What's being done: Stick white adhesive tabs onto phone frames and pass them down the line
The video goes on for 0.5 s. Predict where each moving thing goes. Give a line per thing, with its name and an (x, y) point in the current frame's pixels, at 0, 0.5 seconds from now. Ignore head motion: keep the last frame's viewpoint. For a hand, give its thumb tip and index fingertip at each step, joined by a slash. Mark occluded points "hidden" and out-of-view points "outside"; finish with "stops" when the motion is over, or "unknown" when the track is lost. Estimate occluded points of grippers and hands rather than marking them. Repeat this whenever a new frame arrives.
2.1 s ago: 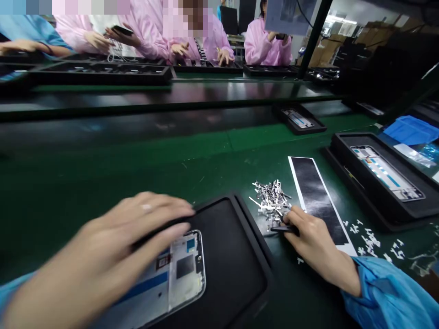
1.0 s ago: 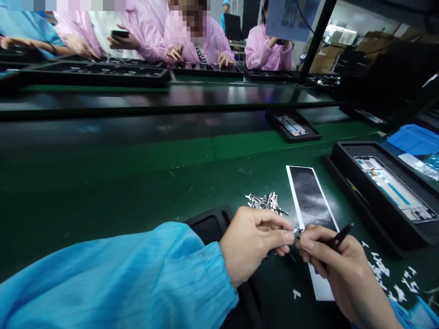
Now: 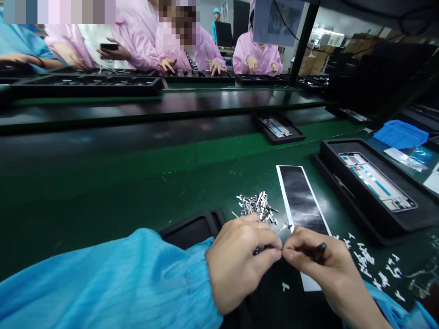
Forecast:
black tweezers: (316, 251) (323, 241)
small black flex strip: (282, 249) (280, 240)
left hand: (279, 249)/(282, 263) (274, 240)/(276, 257)
right hand: (285, 247)/(290, 267) (287, 239)/(285, 255)

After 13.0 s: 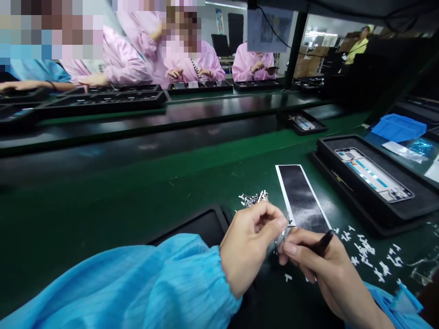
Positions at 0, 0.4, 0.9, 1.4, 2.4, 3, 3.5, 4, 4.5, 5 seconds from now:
black tweezers: (318, 246) (325, 262) (336, 287) (322, 274) (389, 275) (395, 269) (394, 268) (408, 265) (396, 261) (392, 259)
small black flex strip: (281, 238) (286, 252) (283, 245) (282, 242) hidden hidden hidden (324, 242) (322, 247) (321, 248)
left hand: (288, 221)/(286, 233) (306, 254)/(286, 266) (288, 247)/(285, 252) (287, 244)/(282, 241) (327, 273)/(323, 278) (330, 276)/(330, 278) (334, 277)/(331, 277) (316, 245)/(326, 250) (314, 246)/(327, 249) (312, 248)/(326, 251)
right hand: (281, 241)/(280, 264) (313, 272)/(286, 238) (303, 257)/(293, 248) (288, 258)/(280, 262) (360, 270)/(355, 263) (362, 257)/(362, 255) (360, 257)/(360, 259) (375, 251)/(372, 253) (361, 251)/(361, 248) (358, 251)/(358, 248)

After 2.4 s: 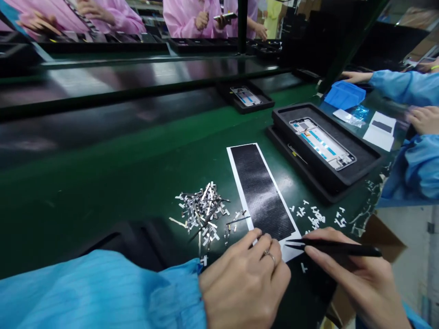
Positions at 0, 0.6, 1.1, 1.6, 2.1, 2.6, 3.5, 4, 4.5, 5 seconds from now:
black tweezers: (336, 248) (341, 236) (340, 235) (352, 235) (343, 234) (339, 233) (340, 233) (343, 239) (362, 244) hidden
small black flex strip: hidden hidden hidden (280, 226) (279, 231) (279, 232) (279, 231) (278, 233) (223, 264) hidden
left hand: (279, 268)/(280, 265) (284, 265)/(287, 260) (288, 266)/(288, 259) (272, 232)/(283, 234) (270, 234)/(285, 231) (269, 235)/(284, 234) (273, 235)/(287, 234) (279, 233)/(284, 239) (276, 221)/(281, 236) unknown
right hand: (312, 249)/(308, 243) (315, 231)/(315, 228) (313, 232)/(314, 231) (325, 228)/(323, 228) (313, 230)/(312, 227) (310, 229)/(310, 228) (308, 230)/(308, 226) (308, 237)/(307, 232) (334, 241)/(328, 237) unknown

